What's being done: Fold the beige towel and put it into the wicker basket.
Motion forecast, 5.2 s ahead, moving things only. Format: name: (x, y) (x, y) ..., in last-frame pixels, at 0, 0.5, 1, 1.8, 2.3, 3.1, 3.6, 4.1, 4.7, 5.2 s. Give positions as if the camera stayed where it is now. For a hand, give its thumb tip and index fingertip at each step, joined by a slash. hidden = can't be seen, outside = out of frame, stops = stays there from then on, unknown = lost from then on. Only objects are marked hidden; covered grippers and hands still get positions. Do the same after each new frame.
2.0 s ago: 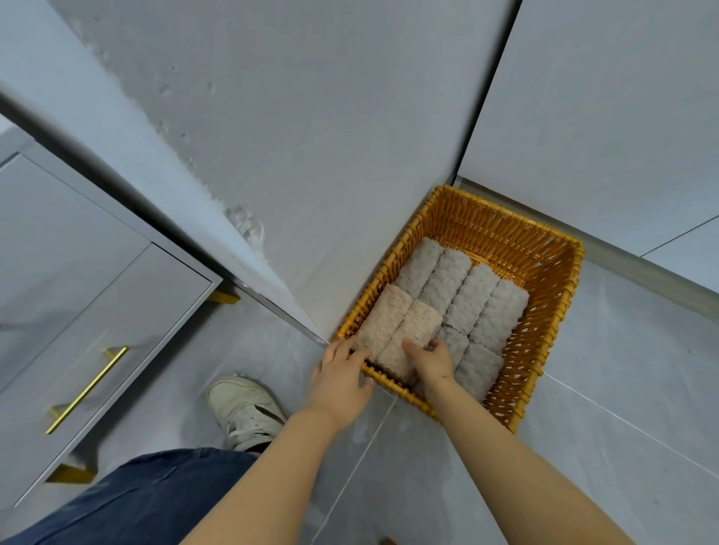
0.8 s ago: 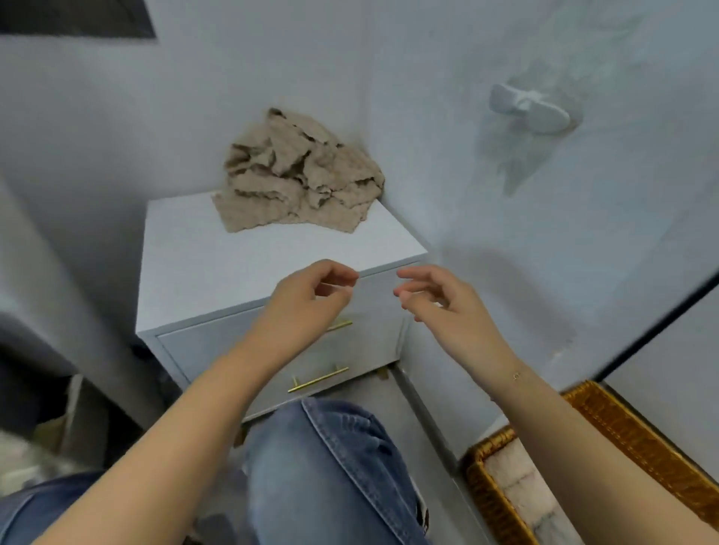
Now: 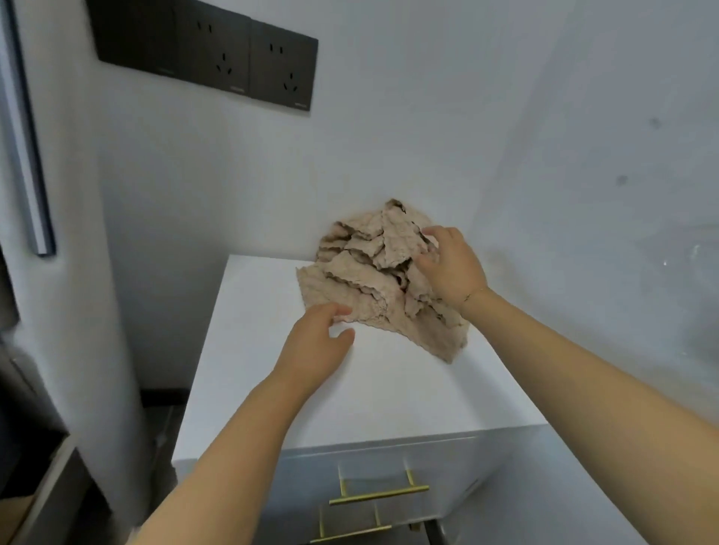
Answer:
beige textured towel: (402, 238) (408, 236) (393, 298) (298, 395) (290, 420) (293, 462) (295, 423) (293, 420) (315, 441) (311, 418)
left hand: (350, 326)/(352, 306) (342, 312)/(348, 295) (293, 309)/(301, 290) (206, 363)/(227, 355) (202, 439)/(213, 379) (227, 470)/(231, 459) (254, 375)/(250, 353) outside/(280, 438) (227, 423)/(227, 405) (213, 361)/(192, 375)
right hand: (418, 250)/(424, 228) (434, 217)/(432, 235) (423, 218)/(412, 231) (343, 415)/(326, 391) (383, 405)/(358, 382) (408, 424)/(399, 413) (394, 431)/(392, 439) (401, 414)/(392, 411) (410, 378)/(407, 397) (391, 363)/(426, 390)

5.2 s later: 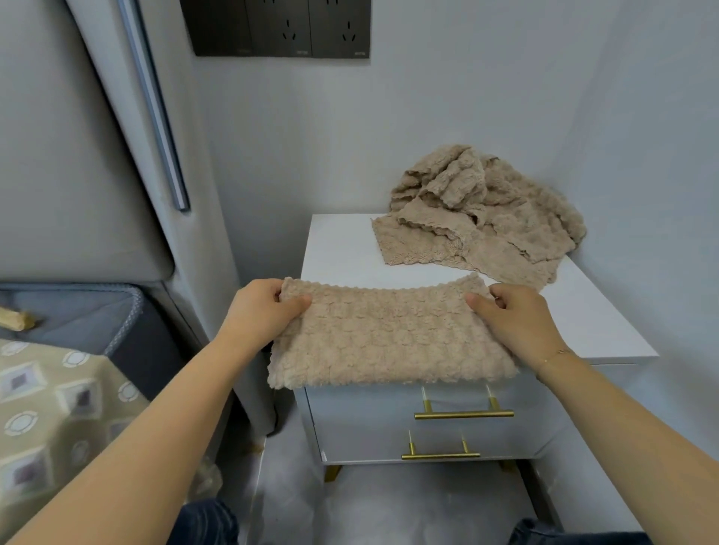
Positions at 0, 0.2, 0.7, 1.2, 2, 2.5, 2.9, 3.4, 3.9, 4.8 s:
beige textured towel: (391, 334) (386, 335) (376, 336) (353, 311) (352, 315) (348, 311) (347, 304) (346, 302) (345, 303) (350, 315)
left hand: (307, 293)/(293, 306) (310, 299)/(288, 306) (296, 317)/(281, 299) (302, 353)/(297, 379) (300, 353)/(300, 336) (308, 399)/(335, 346) (322, 360)/(326, 344) (324, 332)/(275, 359) (311, 337)/(317, 322) (320, 369)/(320, 343)
right hand: (468, 293)/(505, 315) (462, 292)/(487, 315) (450, 298)/(467, 300) (349, 223)/(351, 198) (344, 277)/(333, 249) (390, 387)/(363, 346) (386, 359)/(379, 343) (378, 327)/(407, 345) (382, 330)/(382, 324) (391, 369)/(394, 347)

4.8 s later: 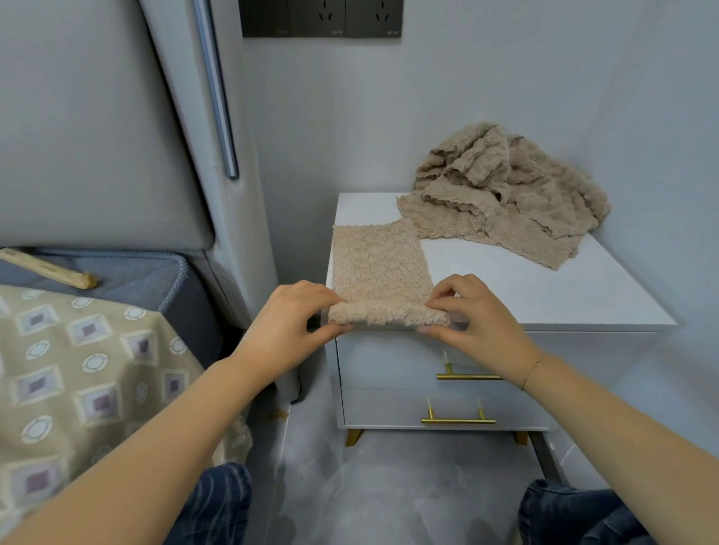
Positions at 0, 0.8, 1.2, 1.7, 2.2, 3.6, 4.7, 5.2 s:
left hand: (355, 323)/(353, 303) (352, 286)/(307, 316) (356, 284)/(364, 269) (366, 325)/(358, 278) (364, 330)/(363, 312) (358, 275)/(349, 266) (358, 313)/(347, 294) (357, 264)/(336, 260)
right hand: (419, 327)/(421, 309) (410, 278)/(445, 305) (410, 280)/(410, 274) (403, 321)/(406, 275) (425, 330)/(414, 299) (400, 269)/(410, 263) (421, 305)/(429, 288) (412, 262)/(443, 280)

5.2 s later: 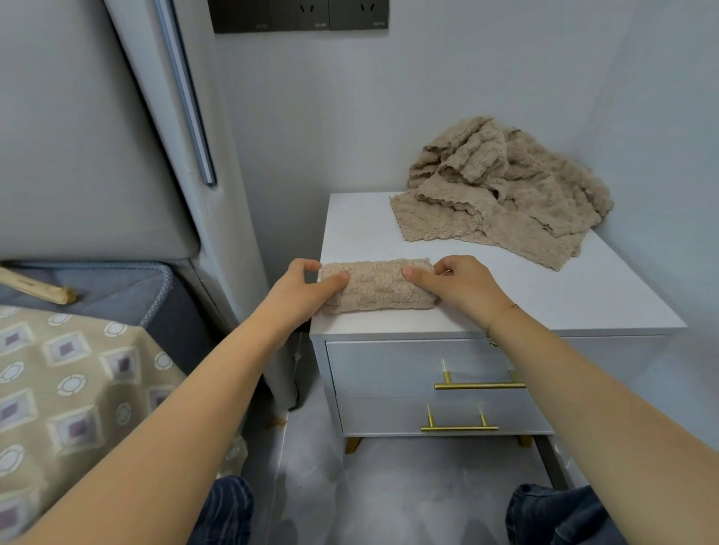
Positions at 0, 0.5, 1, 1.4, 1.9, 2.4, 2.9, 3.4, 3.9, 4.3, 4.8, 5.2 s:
beige textured towel: (377, 285) (376, 291) (405, 283) (489, 264) (657, 397) outside outside outside outside outside outside outside
left hand: (346, 272)/(326, 266) (348, 290)/(346, 289) (399, 320)/(386, 270) (471, 253)/(485, 279) (680, 416)/(682, 418) outside outside outside outside outside outside outside
right hand: (404, 268)/(438, 286) (399, 270)/(432, 277) (435, 272)/(435, 242) (532, 217)/(525, 220) outside outside outside outside outside outside outside outside

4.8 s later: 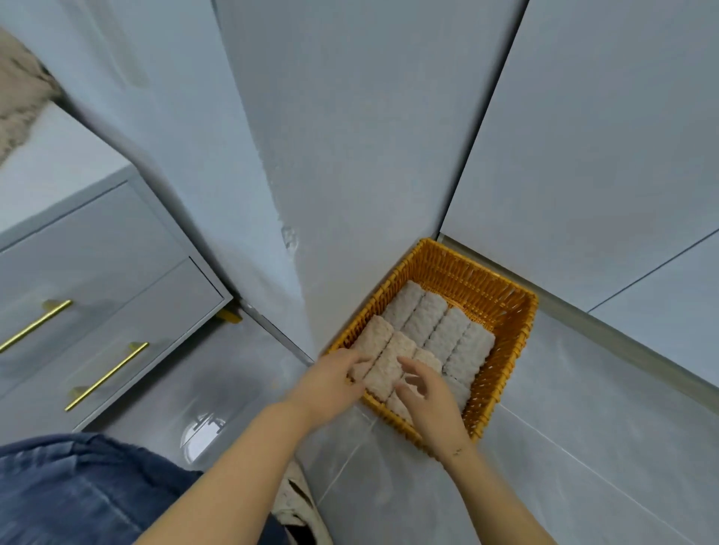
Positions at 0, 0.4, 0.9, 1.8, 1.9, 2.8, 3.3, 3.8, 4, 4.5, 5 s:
left hand: (363, 379)/(370, 352) (224, 330)/(239, 305) outside outside outside outside outside outside outside outside outside
right hand: (394, 379)/(397, 354) (276, 333)/(267, 300) outside outside outside outside outside outside outside outside outside

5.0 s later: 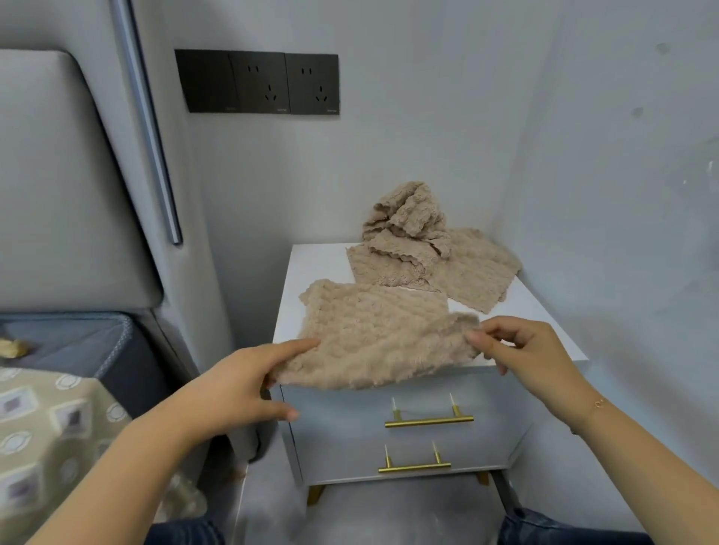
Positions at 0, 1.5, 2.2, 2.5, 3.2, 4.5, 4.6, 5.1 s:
beige textured towel: (376, 337) (364, 338) (334, 344) (307, 321) (308, 318) (311, 324) (308, 325) (305, 324)
left hand: (302, 414)/(321, 341) (295, 317)/(273, 312) (300, 325)/(280, 316) (276, 334)/(257, 357) (282, 334)/(270, 348) (268, 352)/(257, 380) (264, 344)/(252, 352) (283, 378)/(298, 370)
right hand: (466, 335)/(466, 343) (436, 303)/(451, 313) (412, 304)/(419, 296) (356, 254)/(360, 243) (331, 327)/(339, 317) (349, 331)/(350, 307) (350, 332)/(349, 307) (353, 393)/(329, 350)

